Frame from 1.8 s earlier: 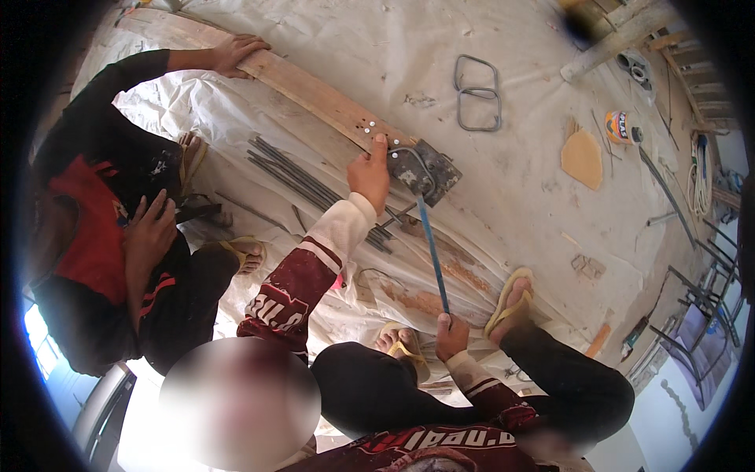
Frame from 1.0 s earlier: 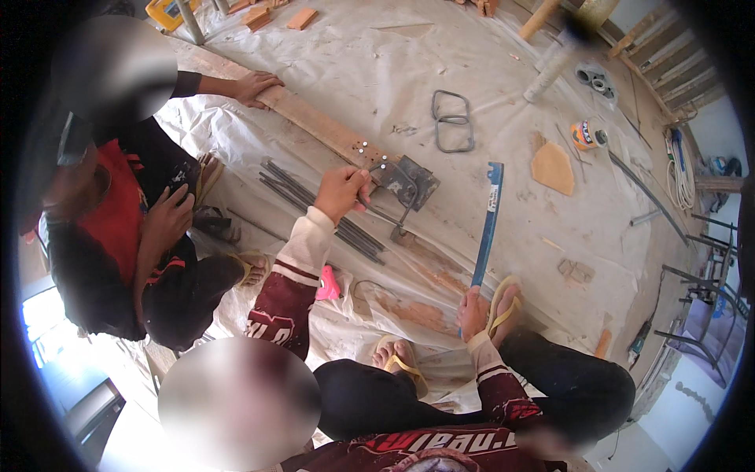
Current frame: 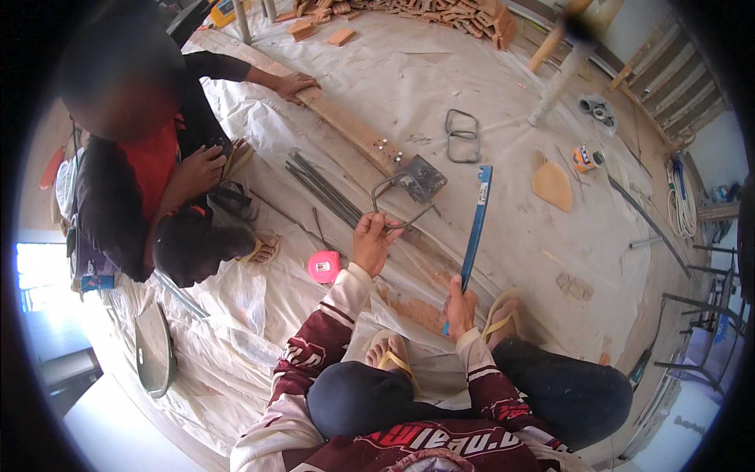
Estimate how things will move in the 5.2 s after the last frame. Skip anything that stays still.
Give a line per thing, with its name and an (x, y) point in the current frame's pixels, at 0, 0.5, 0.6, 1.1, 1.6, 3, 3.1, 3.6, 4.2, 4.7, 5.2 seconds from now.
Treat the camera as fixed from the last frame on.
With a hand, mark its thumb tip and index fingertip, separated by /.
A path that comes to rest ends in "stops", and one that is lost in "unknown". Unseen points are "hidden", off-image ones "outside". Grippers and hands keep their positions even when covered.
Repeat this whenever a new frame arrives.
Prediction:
blue rebar bending wrench: (474, 243) (467, 242) (467, 241) (464, 242) (457, 246) (458, 250) (460, 249) (481, 211) (500, 201) (492, 200) (488, 186)
square bent rebar stirrup: (402, 201) (405, 202) (403, 202) (405, 189) (404, 185) stops
left hand: (379, 215)/(385, 215) (392, 219)/(389, 214) (392, 220)/(389, 214) (392, 204)/(390, 201) (384, 194)/(385, 189) (384, 192)/(391, 195) (387, 189)/(390, 192) (412, 200)/(384, 180) (414, 198)/(372, 182) (410, 198)/(375, 180) (408, 200)/(376, 184)
right hand: (456, 277)/(453, 295) (453, 282)/(451, 300) (453, 283)/(451, 300) (451, 284)/(449, 300) (448, 286)/(445, 304) (455, 297)/(460, 311) (457, 298)/(460, 311) (489, 262)/(495, 275) (534, 229)/(549, 234) (532, 212)/(546, 211) (529, 185)/(542, 180)

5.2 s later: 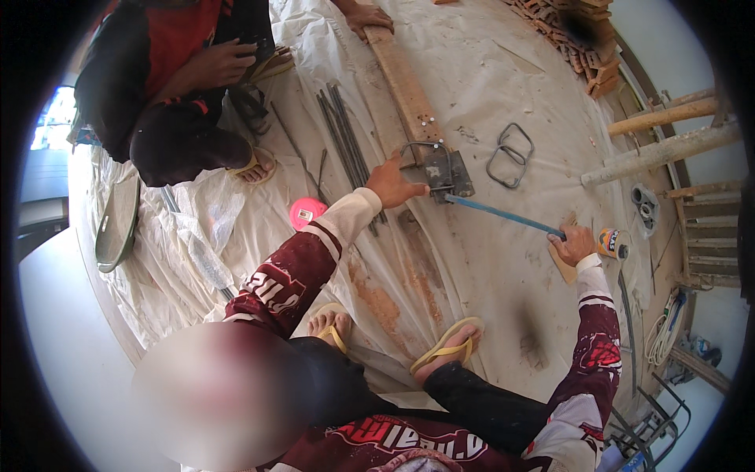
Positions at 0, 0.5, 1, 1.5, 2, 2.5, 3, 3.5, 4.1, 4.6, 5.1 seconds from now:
blue rebar bending wrench: (508, 215) (506, 220) (503, 233) (497, 249) (491, 265) (480, 271) (488, 257) (483, 257) (478, 258) (503, 236) (508, 239)
left hand: (423, 190)/(400, 156) (415, 150)/(408, 160) (416, 141)/(413, 158) (409, 146)/(409, 163) (412, 146)/(416, 160) (412, 146)/(415, 154) (415, 144)/(410, 145) (414, 143)/(416, 148) (405, 143)/(408, 148) (423, 145)/(423, 147) (405, 175)/(415, 179)
right hand: (548, 238)/(561, 239) (544, 244)/(556, 245) (542, 255)/(555, 251) (535, 262)/(553, 268) (525, 284)/(540, 287) (504, 306)/(517, 308) (518, 287)/(531, 295) (512, 290)/(525, 295) (499, 296)/(510, 305) (486, 286)/(479, 300) (478, 285)/(464, 299)

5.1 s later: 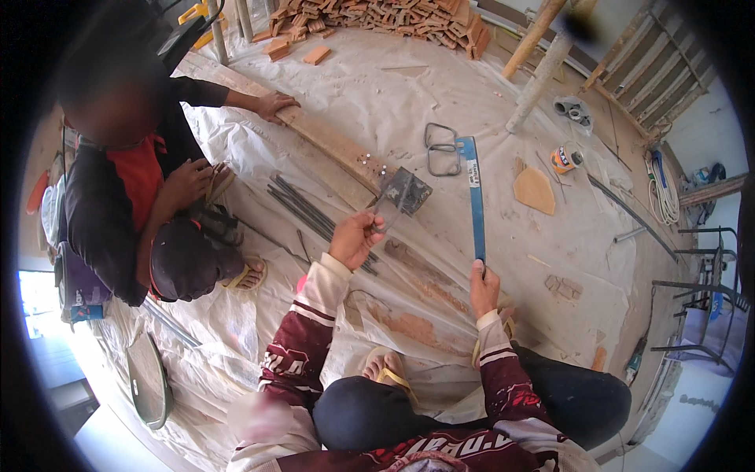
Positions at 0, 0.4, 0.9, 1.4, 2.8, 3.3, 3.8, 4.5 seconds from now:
blue rebar bending wrench: (478, 212) (466, 222) (458, 224) (461, 225) (465, 229) (461, 234) (459, 233) (497, 227)
square bent rebar stirrup: (392, 203) (382, 198) (352, 197) (388, 184) (392, 200) (388, 194) (389, 195) (309, 312)
left hand: (371, 213)/(379, 212) (364, 213)/(382, 217) (338, 200)/(345, 199) (378, 161)/(377, 156) (367, 228)/(378, 220) (356, 209)/(364, 199) (368, 194)/(366, 192) (297, 297)/(290, 289)
right hand: (478, 262)/(475, 280) (468, 268)/(466, 285) (462, 270)/(461, 286) (467, 270)/(466, 288) (467, 272)/(465, 290) (463, 278)/(462, 295) (461, 278)/(458, 297) (488, 271)/(478, 287)

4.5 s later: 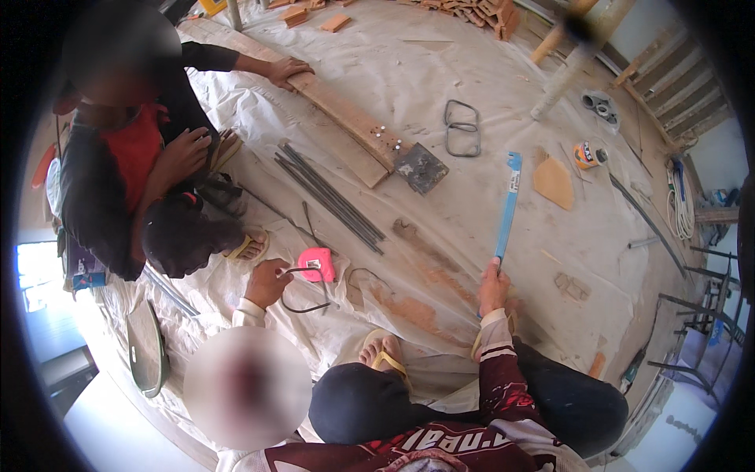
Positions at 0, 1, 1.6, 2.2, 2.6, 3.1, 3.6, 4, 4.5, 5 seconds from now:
blue rebar bending wrench: (508, 216) (506, 231) (486, 236) (486, 236) (486, 236) (487, 240) (509, 197) (484, 172) (472, 137) (484, 160)
long steel rebar rod: hidden (328, 199) (382, 163) (381, 138) (374, 132) (370, 131) (370, 132) (373, 133) (369, 132) (367, 131)
left hand: (293, 274)/(287, 265) (355, 228)/(365, 222) (429, 223)/(442, 217) (391, 150)/(399, 138) (356, 140)/(365, 125) (356, 133)/(371, 124) (352, 131)/(364, 122) stops
right hand: (495, 260)/(482, 276) (488, 268)/(480, 277) (477, 231)/(458, 230) (438, 178)/(432, 181) (455, 197)/(465, 189) (479, 254)/(492, 249) (511, 217)/(508, 227) (507, 174)/(522, 165) (487, 136)/(495, 121) (494, 165)/(508, 154)

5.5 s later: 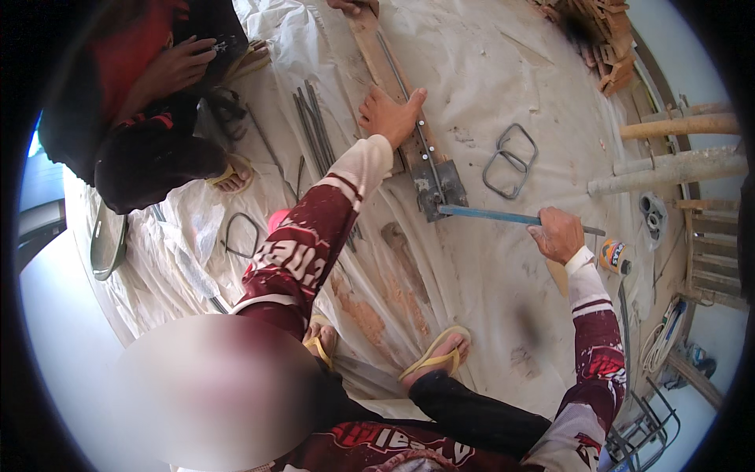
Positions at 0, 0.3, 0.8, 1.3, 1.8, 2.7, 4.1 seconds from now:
blue rebar bending wrench: (519, 218) (519, 218) (515, 219) (519, 208) (522, 206) (521, 206) (501, 236)
long steel rebar rod: (416, 114) (414, 116) (412, 124) (413, 128) (412, 125) (416, 122) (403, 136)
left hand: (419, 96)/(372, 88) (415, 95)/(370, 90) (416, 93)/(372, 94) (412, 95)/(371, 87) (408, 96)/(398, 106) (412, 96)/(399, 107) (400, 94)/(359, 79)
right hand: (529, 228)/(546, 224) (535, 228)/(548, 221) (537, 228)/(553, 225) (543, 214)/(563, 208) (546, 211)/(566, 205) (549, 212)/(569, 206) (539, 245)/(559, 244)

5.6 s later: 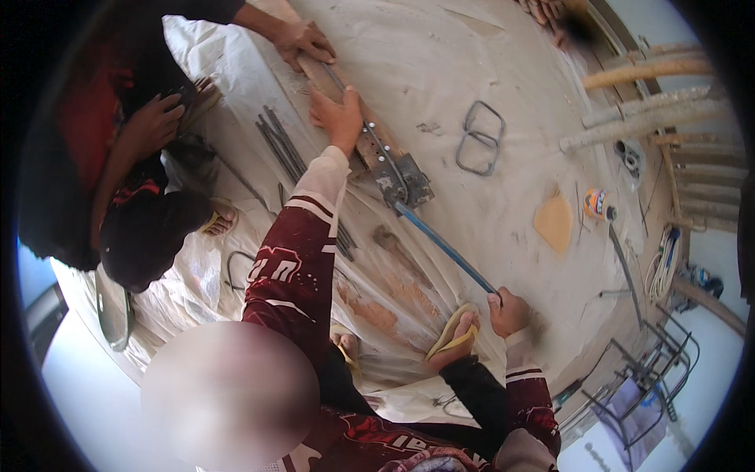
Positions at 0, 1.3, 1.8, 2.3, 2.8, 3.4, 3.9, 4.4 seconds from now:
blue rebar bending wrench: (454, 256) (418, 276) (404, 266) (463, 258) (479, 220) (475, 227) stops
long steel rebar rod: (372, 132) (365, 135) (360, 133) (359, 127) (379, 128) (405, 146) (407, 124) (399, 141)
square bent rebar stirrup: (477, 153) (477, 153) (477, 153) (477, 153) (477, 153) (477, 151) (491, 188) (481, 228)
left hand: (352, 87)/(310, 82) (346, 93)/(306, 86) (345, 92)/(303, 84) (342, 89)/(323, 93) (365, 71)/(366, 80) (377, 119)/(365, 112) (343, 119)/(355, 124) (342, 132)/(356, 137)
right hand: (490, 293)/(498, 299) (435, 328)/(440, 331) (410, 329)/(410, 335) (443, 325)/(445, 325) (454, 260)/(460, 264) (490, 150)/(497, 150) (513, 180)/(505, 176) (518, 203)/(505, 195)

